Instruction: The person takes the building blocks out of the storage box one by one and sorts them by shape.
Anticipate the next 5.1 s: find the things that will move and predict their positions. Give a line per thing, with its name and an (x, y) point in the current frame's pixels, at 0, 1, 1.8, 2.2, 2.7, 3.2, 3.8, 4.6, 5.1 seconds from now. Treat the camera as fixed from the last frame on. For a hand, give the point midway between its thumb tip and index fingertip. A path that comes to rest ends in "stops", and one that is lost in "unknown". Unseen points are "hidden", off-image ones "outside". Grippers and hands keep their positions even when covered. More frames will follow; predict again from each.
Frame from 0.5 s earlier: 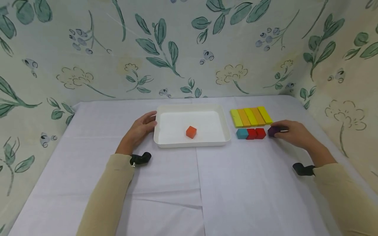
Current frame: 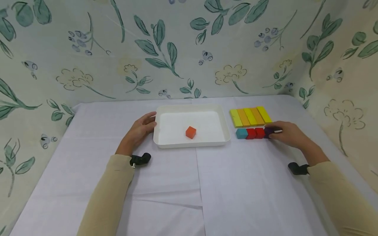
right hand: (271, 132) (267, 131) (268, 124) (248, 116) (216, 118) (195, 123) (190, 134) stops

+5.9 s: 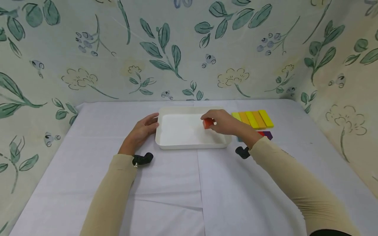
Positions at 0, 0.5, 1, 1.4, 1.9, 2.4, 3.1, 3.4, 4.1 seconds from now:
orange cube block: (208, 123) (235, 115) (260, 115) (276, 123) (279, 132) (276, 135) stops
right hand: (208, 124) (236, 115) (261, 115) (278, 122) (281, 131) (277, 134) (277, 135) (284, 128) (259, 114)

